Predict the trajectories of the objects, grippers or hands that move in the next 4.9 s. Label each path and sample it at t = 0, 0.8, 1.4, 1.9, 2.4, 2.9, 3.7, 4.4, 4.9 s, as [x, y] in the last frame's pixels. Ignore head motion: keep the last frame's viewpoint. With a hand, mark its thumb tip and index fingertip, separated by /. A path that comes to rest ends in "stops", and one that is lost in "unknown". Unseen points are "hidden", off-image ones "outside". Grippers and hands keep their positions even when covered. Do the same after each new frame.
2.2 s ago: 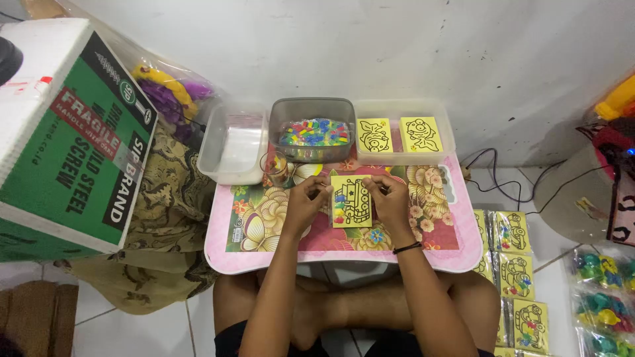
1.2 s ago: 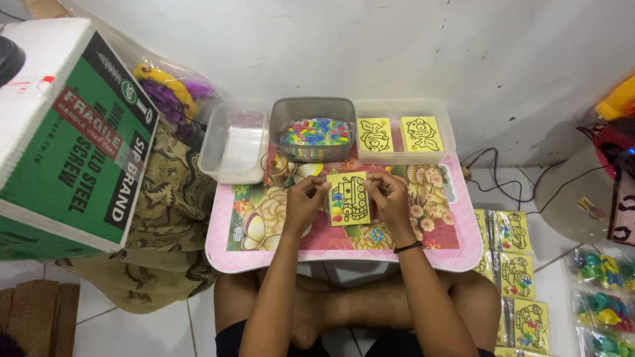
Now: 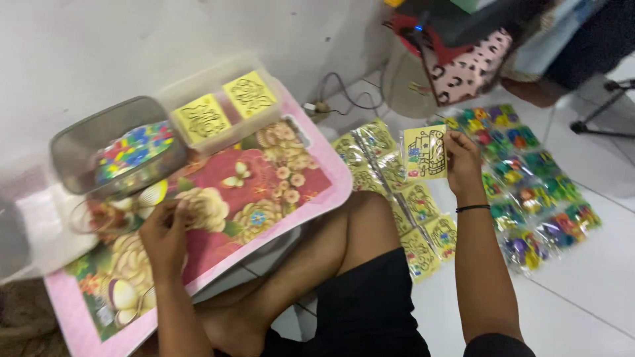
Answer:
bagged yellow ship card with paints: [424, 153] [426, 190] [379, 157] [346, 147] [338, 150] [335, 148] [346, 151] stops
left hand: [185, 204]/[187, 205] [188, 203]/[190, 208] [188, 201]/[189, 206] [178, 202]/[184, 206] [178, 201]/[183, 206] [177, 202]/[182, 207] [175, 202]/[181, 206] [178, 202]/[182, 205] [165, 203]/[185, 207]
right hand: [445, 136]/[443, 138] [436, 177]/[435, 179] [384, 146]/[384, 147] [350, 138]/[355, 133] [335, 156]/[334, 137] [335, 152]/[335, 136] [358, 145]/[363, 127] [361, 124]/[370, 103] [201, 196]/[215, 193]

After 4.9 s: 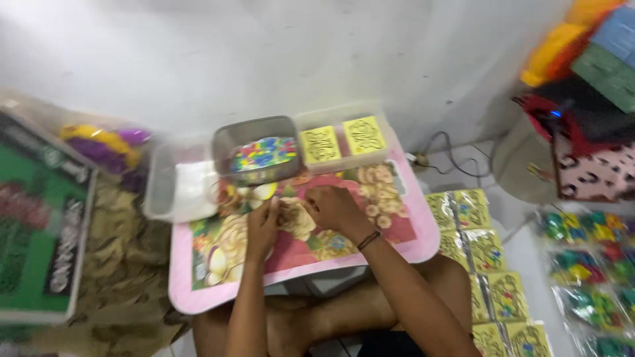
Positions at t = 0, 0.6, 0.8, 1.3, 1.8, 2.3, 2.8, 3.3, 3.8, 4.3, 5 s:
clear plastic bag: hidden hidden hidden [196, 174] [180, 166] [242, 184] [310, 204] [300, 194] [299, 193] [301, 191] [297, 196]
left hand: [276, 200]/[287, 208] [203, 171]/[214, 186] [184, 169]/[183, 166] [203, 189]/[202, 189] [176, 162]/[173, 163] [250, 156]/[248, 156] [303, 213]/[303, 208] [280, 198]/[266, 177] [278, 198]/[281, 209] [275, 200]/[273, 217] [286, 209]/[284, 217]
right hand: [304, 204]/[314, 206] [300, 199]/[310, 202] [303, 197]/[314, 201] [305, 198]/[315, 203] [303, 197]/[314, 200] [321, 184]/[318, 198] [314, 198]/[311, 190] [323, 187]/[322, 179] [318, 186]/[318, 188] [326, 176]/[325, 183] [314, 195]/[307, 207]

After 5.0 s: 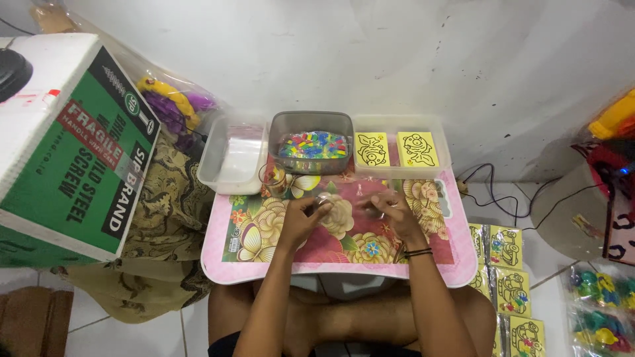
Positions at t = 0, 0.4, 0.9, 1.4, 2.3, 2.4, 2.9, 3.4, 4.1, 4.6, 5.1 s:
clear plastic bag: [349, 195] [348, 195] [349, 194] [342, 192] [334, 192] [338, 189] [341, 186] [340, 188] [343, 184] [352, 186] [353, 184]
yellow fish picture card: [372, 150] [372, 150] [372, 150] [372, 150] [372, 150] [372, 150] [375, 144] [374, 141] [391, 179] [396, 177] [404, 179]
left hand: [335, 205]/[331, 213] [332, 205]/[331, 200] [326, 199]/[326, 196] [322, 195]/[324, 197] [307, 187]/[313, 188] [308, 187]/[315, 188] [313, 184]/[319, 185] [312, 185]/[317, 186] [315, 187]/[318, 189] [324, 192]/[326, 192] [322, 191]/[325, 190]
right hand: [370, 198]/[359, 208] [366, 198]/[364, 211] [378, 199]/[373, 206] [409, 184]/[391, 176] [391, 154]/[396, 152] [385, 154]/[396, 152] [391, 148]/[392, 148] [387, 144]/[394, 144] [403, 190]/[419, 170] [405, 190]/[421, 185] [414, 194]/[435, 188]

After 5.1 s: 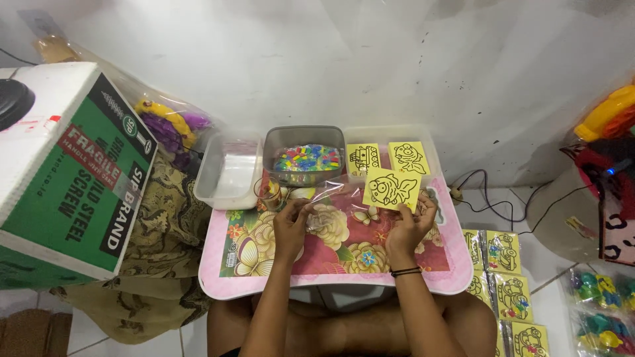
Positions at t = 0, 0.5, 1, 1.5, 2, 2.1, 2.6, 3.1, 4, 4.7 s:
clear plastic bag: [341, 196] [341, 197] [341, 197] [342, 197] [342, 203] [342, 203] [340, 202] [335, 203] [333, 204] [332, 209]
yellow fish picture card: [392, 189] [393, 192] [385, 194] [387, 194] [367, 198] [366, 198] [353, 199] [344, 201] [335, 204] [323, 210]
left hand: [311, 204]/[314, 204] [311, 204]/[313, 202] [312, 205]/[313, 203] [312, 204]/[312, 202] [321, 213]/[321, 205] [321, 212]/[321, 205] [316, 210]/[314, 200] [320, 215]/[309, 194] [317, 214]/[304, 191] [317, 215]/[305, 190]
right hand: [402, 204]/[422, 197] [404, 205]/[424, 197] [396, 205]/[413, 194] [399, 205]/[417, 195] [393, 201]/[398, 194] [384, 199]/[394, 193] [377, 200]/[382, 189] [376, 203]/[374, 190] [366, 207]/[378, 190] [357, 213]/[361, 192]

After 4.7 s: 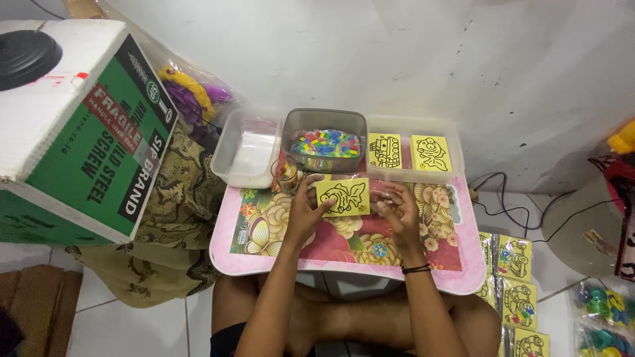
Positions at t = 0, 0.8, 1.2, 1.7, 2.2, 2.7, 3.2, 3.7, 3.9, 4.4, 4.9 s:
clear plastic bag: [352, 196] [349, 198] [350, 198] [345, 196] [346, 194] [347, 196] [341, 193] [341, 190] [344, 191] [347, 192] [348, 198]
small strip of colorful paints: hidden hidden hidden hidden hidden hidden hidden hidden [333, 135] [393, 175] [366, 187]
left hand: [336, 201]/[326, 175] [336, 203]/[325, 176] [335, 201]/[325, 176] [331, 200]/[321, 174] [329, 198]/[319, 174] [329, 197]/[317, 172] [329, 194]/[318, 170] [330, 189]/[321, 170] [329, 192]/[319, 170] [330, 195]/[318, 172] [332, 198]/[322, 174]
right hand: [377, 204]/[383, 183] [371, 208]/[364, 199] [381, 199]/[372, 192] [407, 197]/[408, 191] [444, 164]/[446, 153] [367, 143]/[357, 129] [326, 144]/[340, 148] [334, 140]/[324, 142] [333, 135]/[331, 131] [403, 179]/[402, 168] [374, 188]/[375, 177]

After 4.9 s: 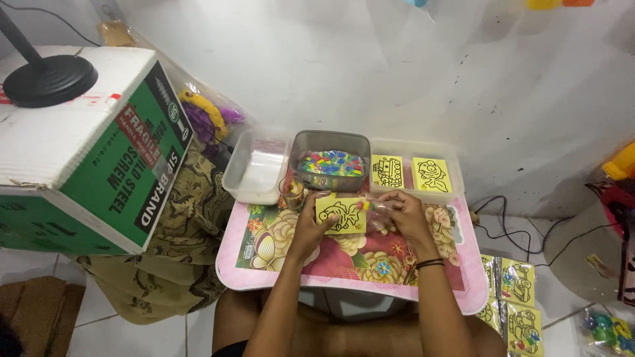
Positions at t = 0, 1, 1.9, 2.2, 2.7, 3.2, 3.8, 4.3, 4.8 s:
clear plastic bag: [352, 215] [357, 227] [361, 228] [362, 229] [362, 229] [360, 222] [353, 213] [348, 220] [343, 222]
yellow fish picture card: [340, 215] [347, 226] [352, 227] [353, 227] [353, 229] [350, 222] [344, 215] [345, 220] [340, 222]
small strip of colorful paints: [369, 205] [348, 213] [345, 213] [346, 215] [346, 215] [342, 209] [334, 201] hidden hidden
left hand: [337, 214]/[328, 192] [344, 217]/[343, 210] [345, 215]/[343, 224] [345, 219]/[345, 225] [345, 219]/[346, 226] [340, 213]/[341, 221] [335, 205]/[339, 208] [331, 207]/[334, 213] [327, 217]/[329, 220]
right hand: [377, 206]/[378, 196] [354, 217]/[354, 212] [356, 216]/[361, 214] [356, 216]/[361, 214] [358, 215]/[360, 209] [365, 210]/[364, 208] [422, 185]/[415, 192] [309, 199]/[296, 180] [308, 193]/[300, 189]

